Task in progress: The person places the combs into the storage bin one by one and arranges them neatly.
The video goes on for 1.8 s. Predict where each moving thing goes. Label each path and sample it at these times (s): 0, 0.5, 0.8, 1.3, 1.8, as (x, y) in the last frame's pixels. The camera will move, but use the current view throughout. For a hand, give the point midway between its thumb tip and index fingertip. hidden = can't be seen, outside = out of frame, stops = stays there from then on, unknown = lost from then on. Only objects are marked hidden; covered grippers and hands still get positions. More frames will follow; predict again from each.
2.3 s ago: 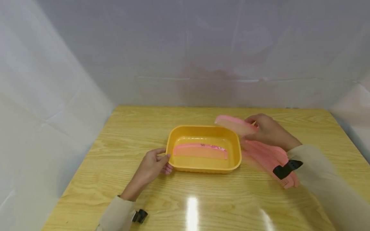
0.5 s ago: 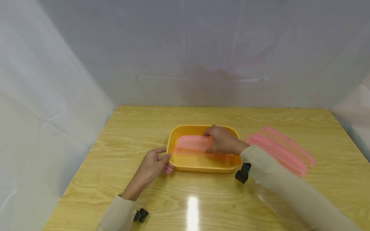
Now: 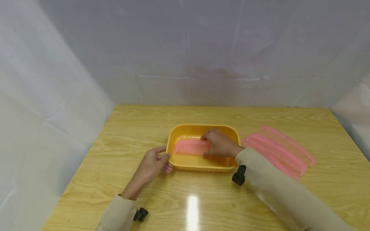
right hand: (197, 147) (196, 149) (196, 149) (196, 147) (202, 137)

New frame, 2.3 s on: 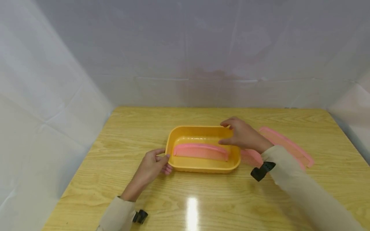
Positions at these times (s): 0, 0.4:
right hand: (214, 133) (226, 132)

